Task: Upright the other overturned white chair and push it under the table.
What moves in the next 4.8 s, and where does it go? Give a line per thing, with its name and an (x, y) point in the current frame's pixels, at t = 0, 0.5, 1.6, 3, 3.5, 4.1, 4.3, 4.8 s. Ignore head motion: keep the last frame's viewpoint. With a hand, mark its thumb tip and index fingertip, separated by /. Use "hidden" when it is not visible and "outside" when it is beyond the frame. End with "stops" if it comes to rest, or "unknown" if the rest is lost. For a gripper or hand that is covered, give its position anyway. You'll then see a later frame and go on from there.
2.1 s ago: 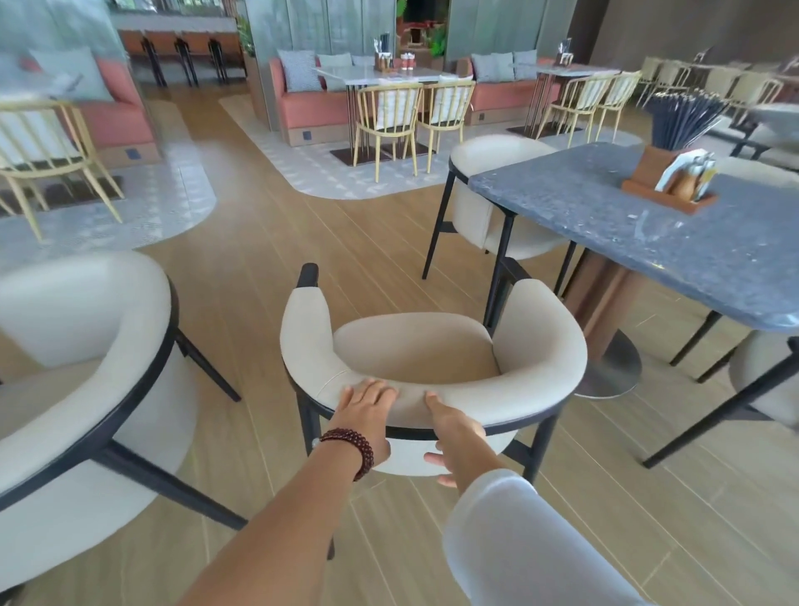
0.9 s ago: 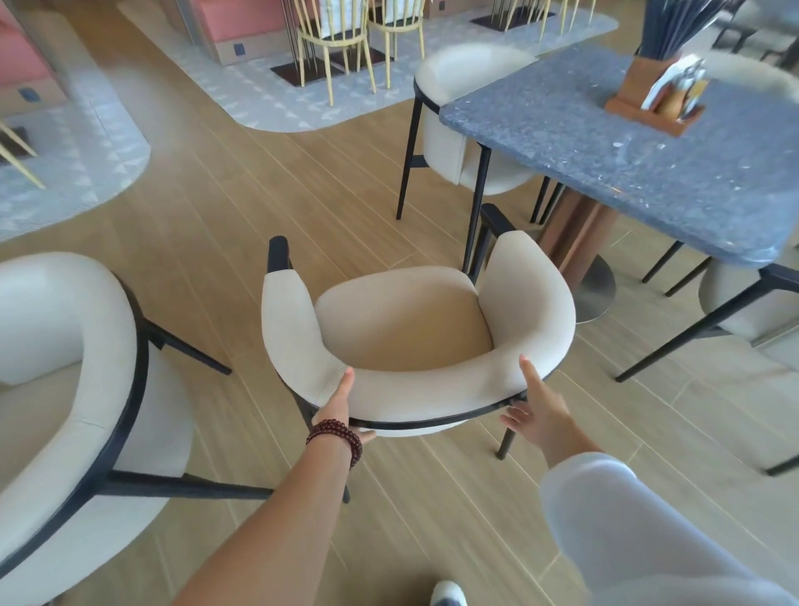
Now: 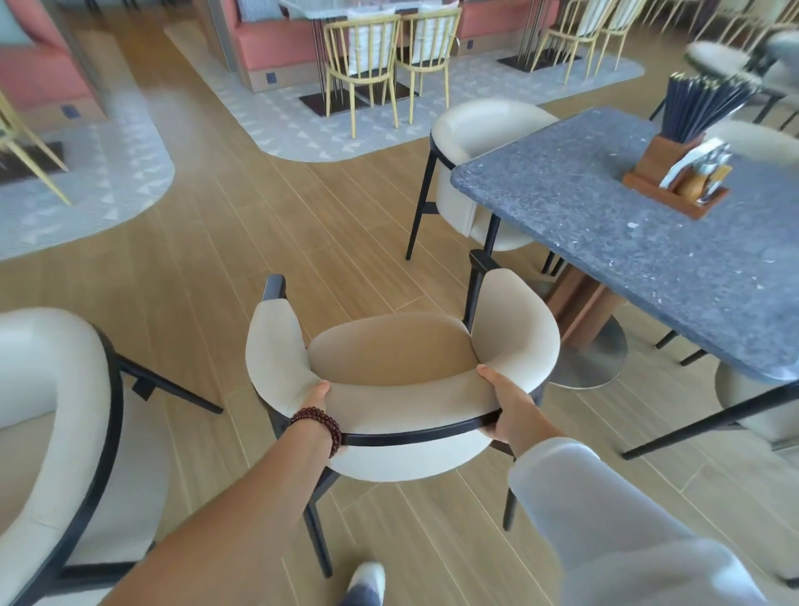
white armchair with black frame: (399, 381) (392, 353) (509, 386) (509, 392) (502, 408) (515, 405) (511, 402) (500, 349)
left hand: (334, 379)/(324, 401) (331, 337)/(328, 360) (440, 327)/(417, 340) (436, 355)/(421, 371) (426, 377)/(412, 387) (446, 385)/(432, 385) (454, 390)/(437, 381) (629, 486)/(629, 479)
right hand: (470, 367)/(492, 388) (458, 326)/(480, 340) (556, 408)/(570, 445) (553, 430)/(560, 472) (552, 462)/(572, 519) (603, 467)/(618, 517) (629, 489)/(640, 531) outside

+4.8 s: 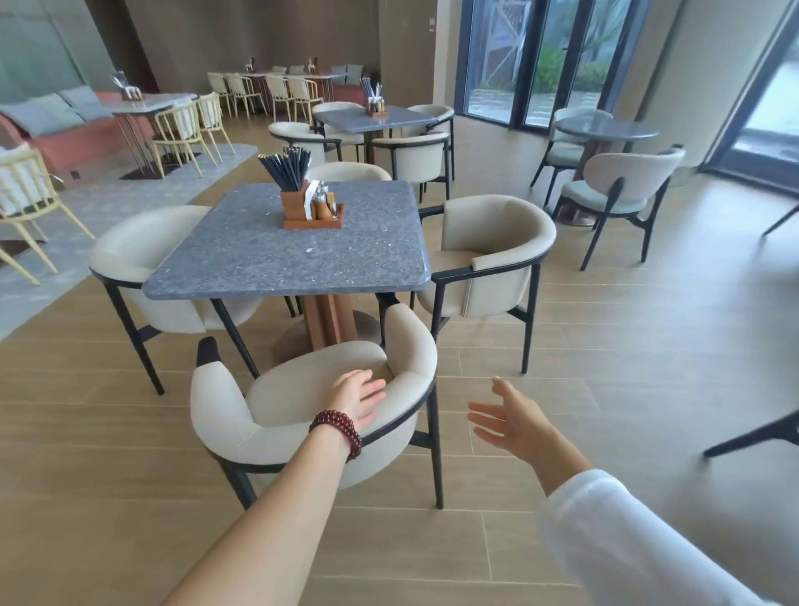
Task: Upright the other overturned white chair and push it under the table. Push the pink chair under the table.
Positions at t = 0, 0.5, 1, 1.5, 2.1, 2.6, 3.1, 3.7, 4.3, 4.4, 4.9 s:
left hand: (368, 373)/(372, 372) (457, 332)/(463, 327) (530, 282)/(538, 278) (625, 238)/(633, 234) (664, 211)/(670, 207) (662, 170)/(666, 167) (673, 160)/(677, 157) (666, 136)/(668, 132) (596, 130)/(594, 127) (582, 128)/(580, 126) (542, 145)/(535, 144)
right hand: (491, 380)/(488, 389) (574, 345)/(556, 353) (639, 309)/(620, 318) (735, 261)/(714, 270) (767, 228)/(749, 235) (741, 186)/(729, 190) (746, 170)/(734, 175) (727, 143)/(718, 149) (641, 130)/(635, 134) (622, 128)/(618, 131) (550, 136)/(546, 140)

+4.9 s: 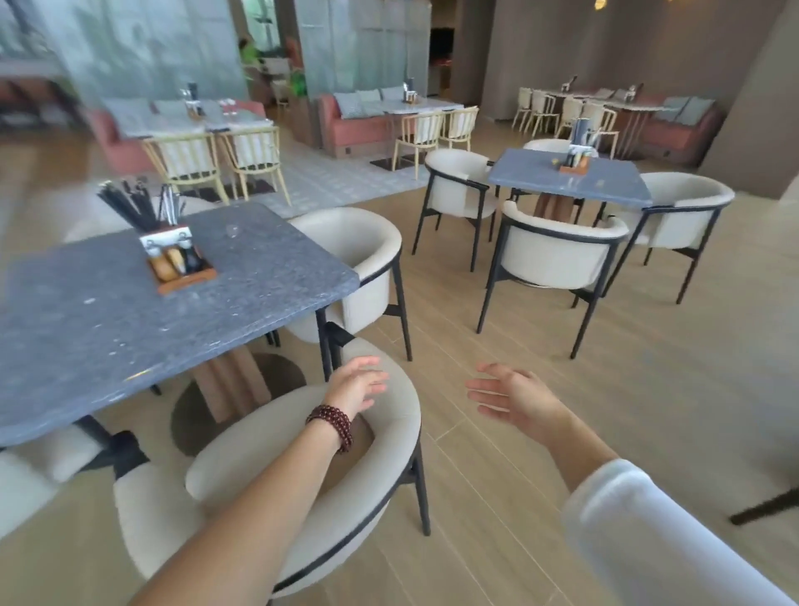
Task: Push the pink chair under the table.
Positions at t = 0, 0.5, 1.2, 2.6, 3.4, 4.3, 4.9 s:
white armchair with black frame: (281, 469) (281, 469) (316, 473) (291, 451) (291, 451) hidden hidden
left hand: (383, 376)/(386, 363) (328, 490)/(315, 464) (312, 554)/(307, 500) (174, 475)/(159, 457) outside unknown
right hand: (485, 367)/(474, 370) (382, 443)/(369, 419) (366, 496)/(348, 464) (263, 408)/(255, 397) (76, 505)/(49, 516) unknown

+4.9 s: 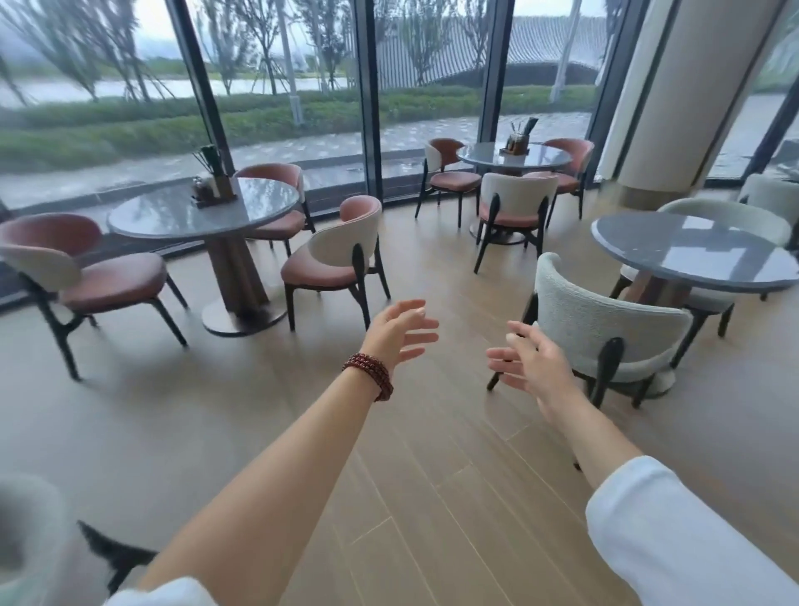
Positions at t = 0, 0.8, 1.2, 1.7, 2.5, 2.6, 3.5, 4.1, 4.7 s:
left hand: (423, 312)/(430, 305) (322, 327)/(327, 320) (248, 361)/(253, 352) (251, 338)/(256, 330) (300, 231)/(304, 229) (311, 223)/(314, 221) (353, 186)/(354, 193) (359, 198)/(355, 207) (360, 215)/(357, 229)
right hand: (510, 335)/(505, 325) (422, 335)/(417, 324) (369, 356)/(363, 343) (354, 331)/(350, 320) (361, 240)/(360, 235) (368, 230)/(367, 226) (385, 182)/(384, 182) (381, 185)/(378, 186) (371, 205)/(376, 211)

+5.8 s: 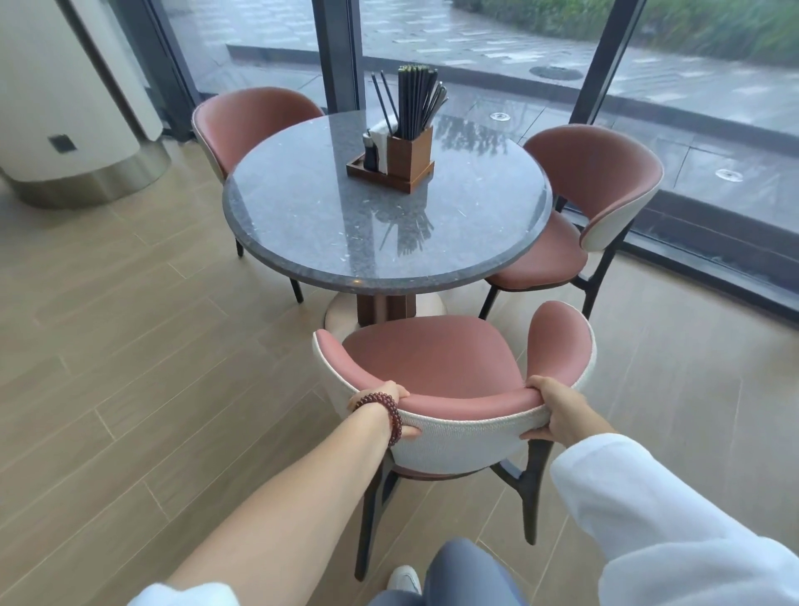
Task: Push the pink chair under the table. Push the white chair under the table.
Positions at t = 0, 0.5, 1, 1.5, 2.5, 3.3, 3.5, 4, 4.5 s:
pink chair with cream back: (452, 390) (444, 391) (408, 357) (401, 357) (402, 375) (402, 375) (402, 375) hidden hidden
left hand: (418, 401)/(390, 400) (400, 413)/(374, 405) (364, 389)/(345, 388) (356, 394)/(339, 397) (317, 409)/(320, 406) outside outside unknown
right hand: (519, 390)/(541, 395) (515, 406)/(534, 410) (467, 376)/(478, 381) (458, 368)/(468, 383) (424, 358)/(419, 350) outside outside outside unknown

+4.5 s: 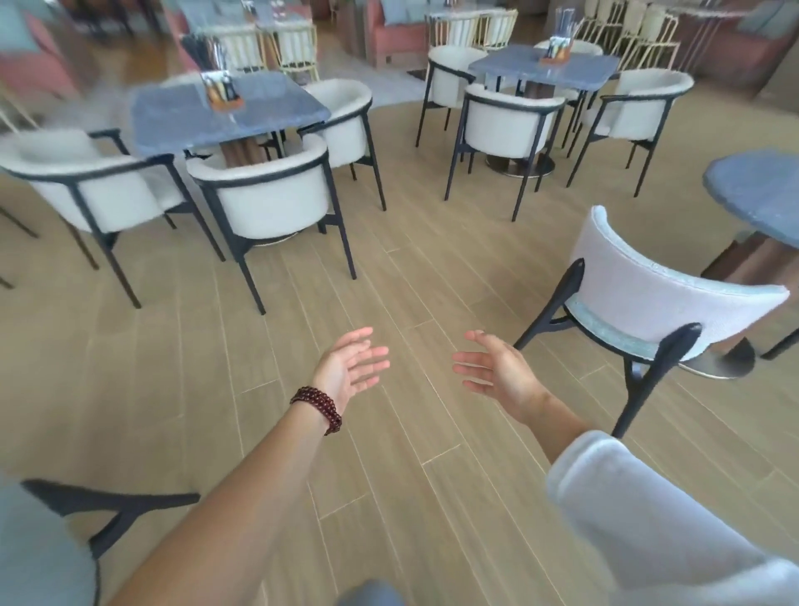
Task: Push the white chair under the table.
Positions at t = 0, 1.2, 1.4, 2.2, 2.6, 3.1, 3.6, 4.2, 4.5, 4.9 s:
white armchair with black frame: (265, 194) (265, 194) (265, 194) (265, 194) (265, 194) (265, 194) (264, 163) (230, 115) stops
left hand: (368, 343)/(376, 331) (217, 158)/(217, 155) (216, 146)/(216, 143) (222, 150)/(220, 161) (233, 153)/(224, 166) (225, 150)/(218, 160) (240, 159)/(239, 169) (206, 144)/(209, 150) (158, 126)/(159, 129) (92, 124)/(91, 128)
right hand: (477, 333)/(464, 336) (277, 150)/(276, 154) (266, 135)/(267, 141) (250, 148)/(257, 160) (248, 149)/(262, 155) (245, 150)/(252, 149) (266, 151)/(268, 161) (227, 137)/(229, 143) (181, 122)/(181, 127) (123, 118)/(123, 125)

